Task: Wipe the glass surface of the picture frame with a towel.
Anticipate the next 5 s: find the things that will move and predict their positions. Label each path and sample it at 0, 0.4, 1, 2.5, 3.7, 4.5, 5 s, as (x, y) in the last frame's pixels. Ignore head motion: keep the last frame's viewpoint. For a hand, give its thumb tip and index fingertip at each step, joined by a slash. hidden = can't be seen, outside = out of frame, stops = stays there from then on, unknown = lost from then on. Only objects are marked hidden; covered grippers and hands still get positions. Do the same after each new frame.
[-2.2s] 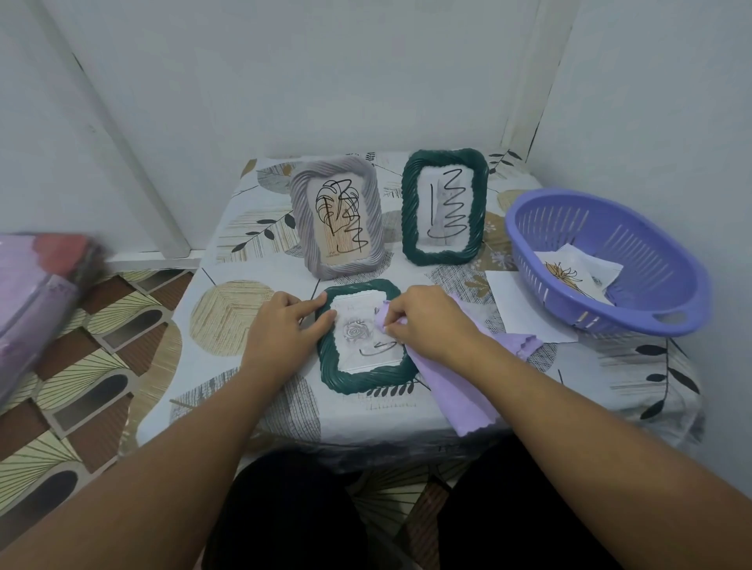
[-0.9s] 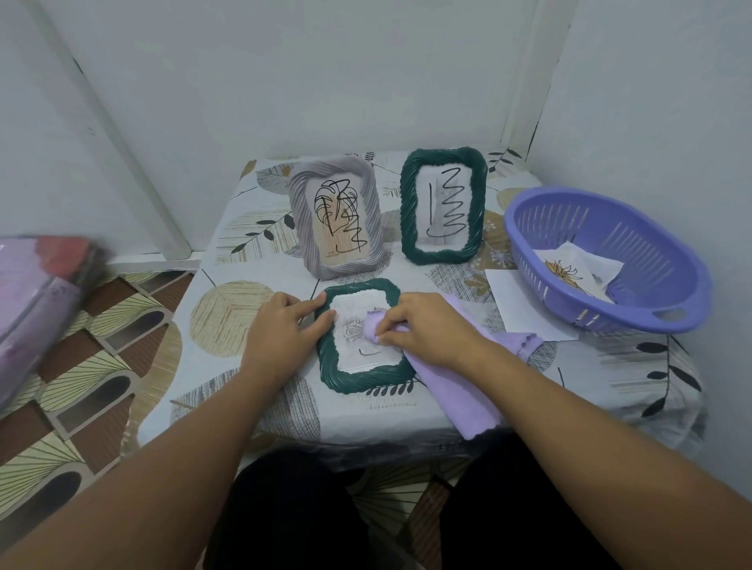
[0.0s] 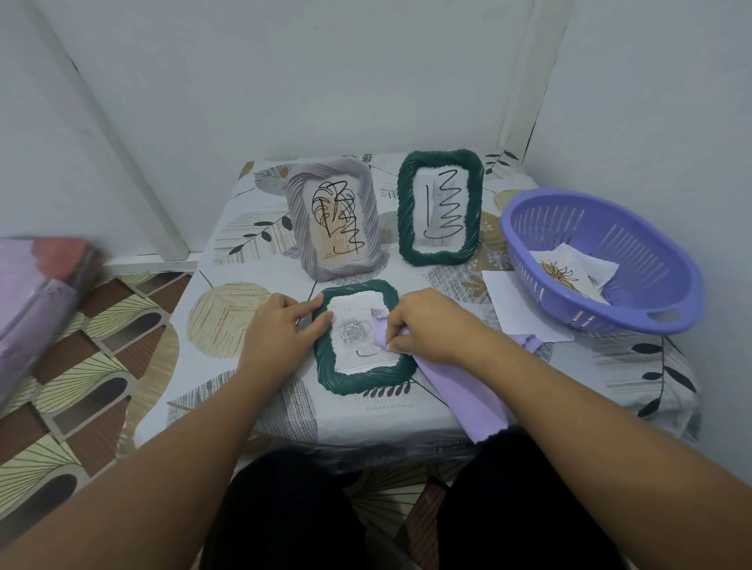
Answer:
lilac towel: (462, 384) (454, 383) (457, 388) (443, 383) (438, 387) (439, 379) (399, 360)
right hand: (393, 340)/(389, 343) (395, 329)/(388, 335) (382, 349)/(379, 350) (366, 340)/(365, 338) (356, 356)/(355, 354) (361, 340)/(360, 336) (329, 309)/(329, 311)

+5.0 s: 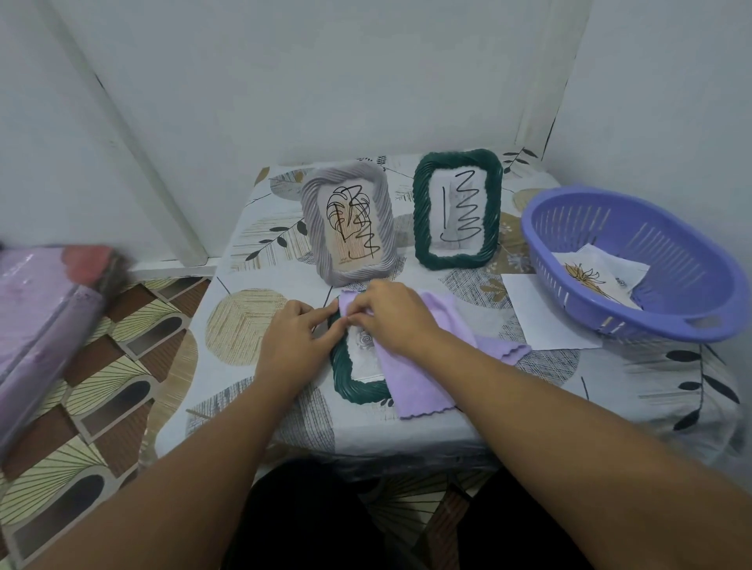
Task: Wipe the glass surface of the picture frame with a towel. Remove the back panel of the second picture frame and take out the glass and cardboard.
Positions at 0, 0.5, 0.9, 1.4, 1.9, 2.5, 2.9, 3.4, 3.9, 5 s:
green frame with rose picture: (376, 347) (378, 343) (381, 342) (381, 343) (375, 342) (360, 322) (306, 290) (246, 255) (239, 251) (235, 249)
lilac towel: (417, 370) (455, 394) (486, 367) (478, 335) stops
left hand: (343, 318)/(335, 301) (343, 316)/(335, 299) (344, 317)/(336, 300) (335, 303)/(314, 319) (341, 317)/(334, 344) (320, 283)/(347, 303) (245, 239)/(295, 254) (179, 214)/(240, 234) (175, 217)/(234, 232) (324, 223)/(316, 219)
right hand: (344, 315)/(345, 317) (403, 335)/(400, 344) (465, 297)/(463, 298) (399, 300)/(410, 300) (397, 297)/(399, 311) (398, 277)/(381, 285) (370, 221)/(330, 247) (292, 190)/(266, 225) (270, 194)/(277, 223) (392, 196)/(374, 208)

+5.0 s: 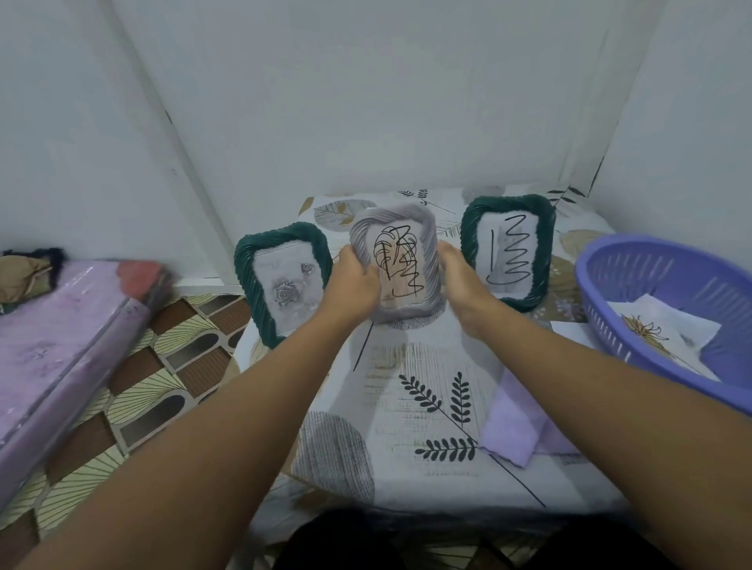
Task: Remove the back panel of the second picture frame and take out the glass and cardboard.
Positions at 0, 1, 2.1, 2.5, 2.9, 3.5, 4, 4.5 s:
grey picture frame: (397, 262) (415, 329) (386, 342) (407, 374) (413, 391) stops
brown back panel: hidden hidden (392, 343) (405, 374) (410, 391) stops
white-backed leaf picture: (397, 262) (414, 329) hidden hidden hidden hidden hidden hidden
left hand: (372, 262)/(363, 257) (371, 322)/(378, 323) (342, 295)/(346, 305) (358, 326)/(353, 345) (366, 344)/(360, 343) (368, 340)/(363, 349) (356, 343)/(359, 351) (357, 341)/(360, 351)
right hand: (442, 240)/(421, 249) (459, 305)/(445, 318) (404, 318)/(410, 293) (411, 348)/(432, 323) (412, 368)/(446, 347) (428, 333)/(445, 345) (426, 330)/(446, 341) (438, 332)/(446, 342)

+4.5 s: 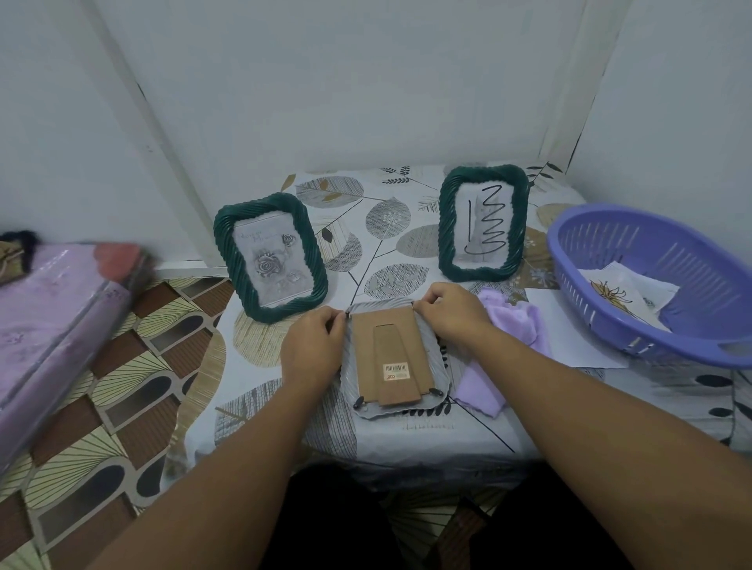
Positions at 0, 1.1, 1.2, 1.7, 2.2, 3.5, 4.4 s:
grey picture frame: (394, 357) (391, 347) (391, 348) (390, 349) (391, 348) (391, 347) (365, 353)
brown back panel: (391, 355) (390, 345) (390, 345) (389, 346) (390, 347) (390, 344) (360, 351)
left hand: (339, 310)/(343, 320) (371, 375)/(352, 358) (374, 403)/(357, 371) (373, 410)/(365, 383) (374, 408)/(368, 390) (338, 336)/(331, 345) (322, 349)/(313, 361)
right hand: (417, 300)/(426, 310) (418, 349)/(424, 340) (421, 378)/(426, 364) (429, 399)/(431, 377) (429, 400)/(428, 377) (424, 337)/(431, 330) (340, 340)/(371, 310)

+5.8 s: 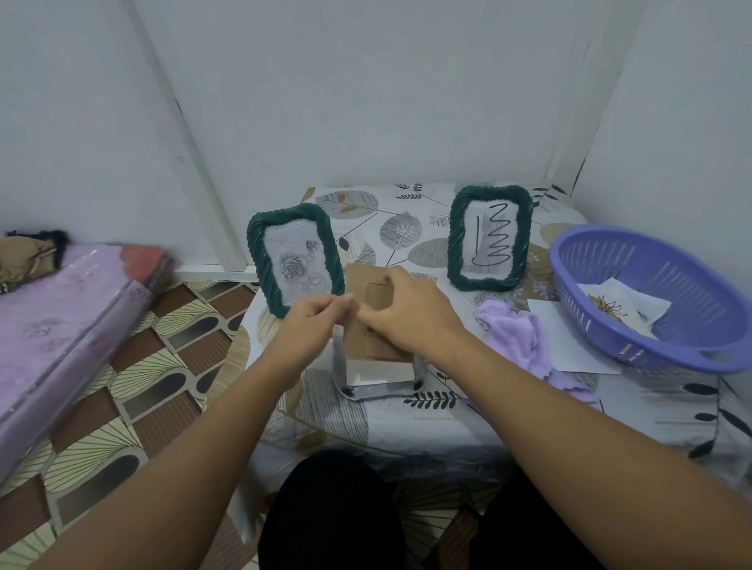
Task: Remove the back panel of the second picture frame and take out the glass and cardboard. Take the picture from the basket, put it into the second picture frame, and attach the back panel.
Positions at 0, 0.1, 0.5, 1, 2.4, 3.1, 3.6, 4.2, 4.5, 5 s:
grey picture frame: (378, 364) (378, 364) (378, 364) (381, 350) (373, 351) (373, 355) (406, 338) stops
brown back panel: (376, 313) (376, 312) (406, 318) (456, 331) (466, 325) stops
white-backed leaf picture: (380, 371) (380, 371) (380, 371) (380, 371) (373, 348) (378, 332) (456, 291) (551, 308) (576, 321) (587, 338)
left hand: (346, 295)/(357, 313) (353, 303)/(359, 317) (364, 306)/(372, 317) (336, 335)/(334, 339) (331, 333)/(329, 341) (331, 334)/(328, 338) (398, 270)/(397, 293) (509, 308)/(514, 315) (536, 324)/(541, 327) (565, 324)/(560, 319)
right hand: (356, 302)/(381, 281) (356, 306)/(387, 284) (385, 317)/(417, 287) (440, 331)/(470, 307) (385, 348)/(405, 352) (393, 327)/(403, 331) (471, 285)/(467, 287) (587, 313)/(600, 291) (627, 322)/(629, 326) (625, 329)/(630, 329)

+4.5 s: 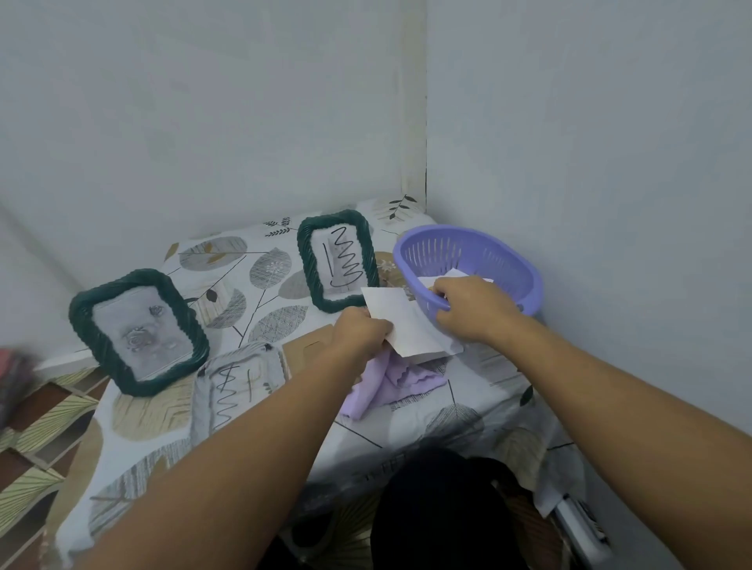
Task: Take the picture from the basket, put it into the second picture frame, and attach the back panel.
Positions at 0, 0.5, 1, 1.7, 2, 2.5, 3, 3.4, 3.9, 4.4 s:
white-backed leaf picture: (402, 321) (427, 330) (421, 337) (412, 336) stops
white-backed orange plant picture: (432, 286) (432, 286) (432, 286) (441, 300) (441, 298) (438, 289) (420, 255) (312, 277) (231, 372) (231, 392)
left hand: (385, 329)/(387, 331) (412, 321)/(411, 317) (408, 324)/(406, 327) (414, 282)/(399, 295) (415, 284)/(403, 293) (414, 284)/(403, 294) (406, 242)/(402, 267) (303, 271)/(313, 276) (216, 358)/(221, 366) (222, 377)/(205, 384)
right hand: (448, 309)/(448, 312) (448, 314)/(451, 314) (421, 323)/(439, 323) (454, 304)/(463, 291) (457, 321)/(471, 284) (470, 302)/(464, 299) (440, 256)/(441, 265) (316, 290)/(326, 281) (259, 360)/(263, 360) (247, 383)/(264, 375)

